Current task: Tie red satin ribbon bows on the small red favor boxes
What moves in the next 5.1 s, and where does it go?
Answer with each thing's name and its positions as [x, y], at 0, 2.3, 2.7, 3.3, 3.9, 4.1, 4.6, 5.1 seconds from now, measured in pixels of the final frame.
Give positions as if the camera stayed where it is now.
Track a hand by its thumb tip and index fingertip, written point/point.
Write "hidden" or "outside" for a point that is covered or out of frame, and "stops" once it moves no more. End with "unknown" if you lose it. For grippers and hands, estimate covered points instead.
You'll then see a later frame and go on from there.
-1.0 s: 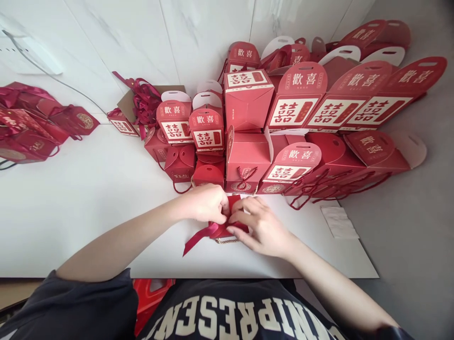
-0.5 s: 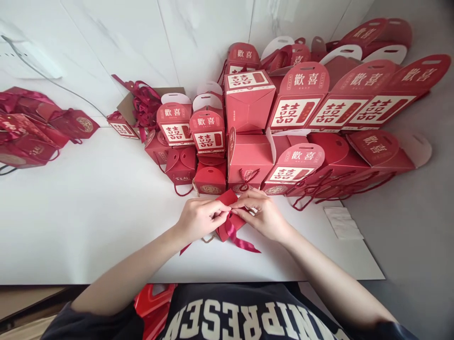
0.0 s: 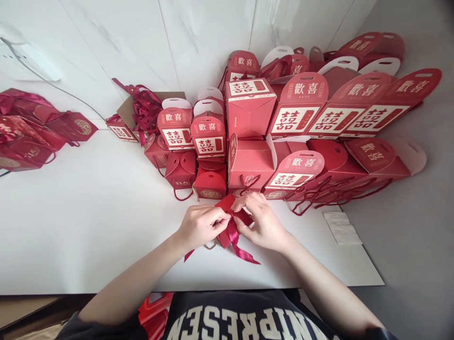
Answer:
red satin ribbon: [231, 230] [239, 215] [240, 218] [240, 227] [233, 226] stops
left hand: [226, 215]/[224, 223] [227, 215]/[228, 220] [228, 220]/[229, 223] [228, 225]/[228, 229] [226, 221]/[226, 212] [222, 215]/[220, 212] [225, 226]/[229, 226] [223, 219]/[213, 232]

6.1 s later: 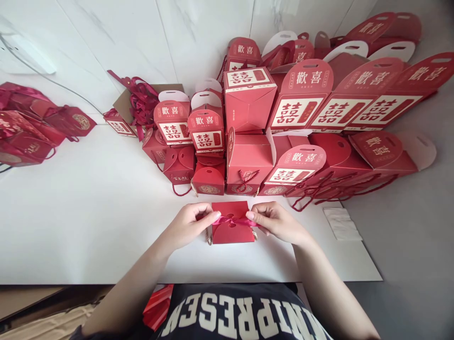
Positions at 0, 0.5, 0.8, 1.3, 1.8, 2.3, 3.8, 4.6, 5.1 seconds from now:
small red favor box: [232, 222] [233, 220] [229, 219] [226, 220] [225, 223] [224, 222] [225, 214] [225, 216] [225, 222]
red satin ribbon: [231, 220] [231, 216] [229, 217] [224, 217] [224, 221] [222, 221] [224, 212] [224, 213] [223, 219]
left hand: [221, 213]/[210, 227] [221, 220]/[208, 229] [216, 211]/[205, 222] [202, 230]/[201, 233] [202, 232]/[208, 232] [198, 229]/[203, 229] [202, 215]/[199, 220] [205, 217]/[202, 221] [206, 237]/[206, 235]
right hand: [246, 215]/[257, 229] [245, 205]/[255, 215] [243, 210]/[252, 224] [243, 209]/[253, 219] [241, 211]/[250, 221] [239, 211]/[247, 224] [244, 209]/[251, 219] [242, 209]/[251, 220] [238, 206]/[247, 216]

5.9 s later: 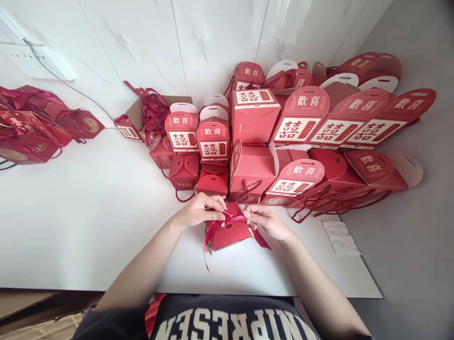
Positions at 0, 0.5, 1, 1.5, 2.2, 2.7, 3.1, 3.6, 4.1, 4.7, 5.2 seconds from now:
left hand: [226, 220]/[226, 221] [219, 223]/[223, 221] [215, 226]/[196, 231] [215, 210]/[205, 221] [226, 218]/[229, 220] [229, 221]/[229, 222] [229, 228]/[229, 223] [231, 223]/[230, 225] [232, 225]/[226, 224] [230, 221]/[223, 220] [230, 218]/[223, 219]
right hand: [244, 213]/[249, 224] [241, 213]/[247, 225] [241, 217]/[249, 227] [246, 210]/[253, 221] [245, 209]/[253, 221] [248, 223]/[249, 233] [242, 222]/[235, 222] [235, 219]/[228, 215] [232, 216]/[232, 219] [235, 212]/[234, 220] [235, 224]/[232, 226]

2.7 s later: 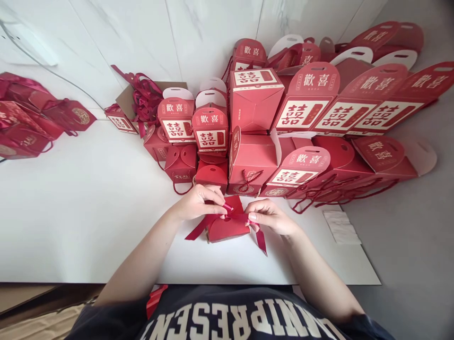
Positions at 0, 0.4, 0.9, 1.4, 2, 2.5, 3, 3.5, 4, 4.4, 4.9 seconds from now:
left hand: [227, 213]/[227, 214] [228, 220]/[228, 215] [229, 215]/[228, 218] [231, 217]/[225, 216] [229, 213]/[222, 212] [228, 211]/[222, 212] [228, 222]/[224, 215] [222, 216]/[226, 222] [224, 216]/[226, 224] [226, 219]/[215, 219] [218, 220]/[214, 224]
right hand: [248, 215]/[249, 225] [241, 215]/[233, 214] [233, 211]/[226, 207] [230, 209]/[231, 211] [234, 204]/[233, 212] [233, 216]/[230, 218] [237, 218]/[232, 216] [232, 218]/[234, 217] [232, 216]/[229, 215] [232, 215]/[230, 214] [235, 214]/[234, 218]

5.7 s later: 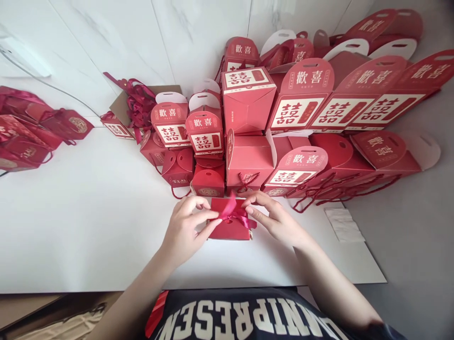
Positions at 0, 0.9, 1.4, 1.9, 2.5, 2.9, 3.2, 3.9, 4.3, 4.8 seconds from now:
red satin ribbon: [231, 214] [226, 221] [229, 219] [229, 216] [228, 219] [228, 219] [230, 222] [229, 224] stops
left hand: [216, 219]/[217, 212] [204, 221]/[216, 223] [207, 218]/[214, 220] [221, 205]/[209, 217] [222, 210]/[212, 226] [222, 208]/[207, 222] [227, 214]/[211, 222] [232, 232]/[216, 225] [232, 234]/[219, 226] [228, 227]/[215, 228]
right hand: [247, 209]/[244, 210] [241, 219]/[244, 219] [235, 223]/[240, 229] [244, 226]/[248, 224] [249, 220]/[248, 221] [250, 221]/[264, 234] [261, 242]/[272, 249] [239, 222]/[238, 220] [240, 225]/[243, 226] [241, 226]/[248, 231]

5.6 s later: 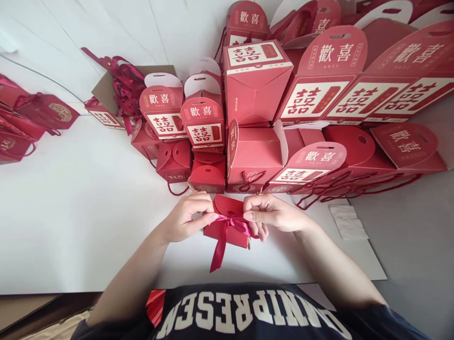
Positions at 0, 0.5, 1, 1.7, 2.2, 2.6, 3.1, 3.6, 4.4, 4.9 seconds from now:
left hand: [218, 213]/[206, 226] [218, 207]/[205, 222] [226, 225]/[212, 219] [224, 226]/[209, 219] [215, 207]/[198, 216] [223, 214]/[199, 213] [224, 215]/[199, 213] [221, 232]/[208, 214] [213, 226]/[212, 230] [213, 231]/[199, 243]
right hand: [244, 216]/[253, 223] [246, 211]/[255, 216] [245, 213]/[252, 222] [246, 212]/[251, 219] [254, 210]/[256, 221] [245, 238]/[244, 248] [245, 241]/[251, 254] [261, 246]/[258, 244] [237, 218]/[248, 228] [234, 217]/[249, 224]

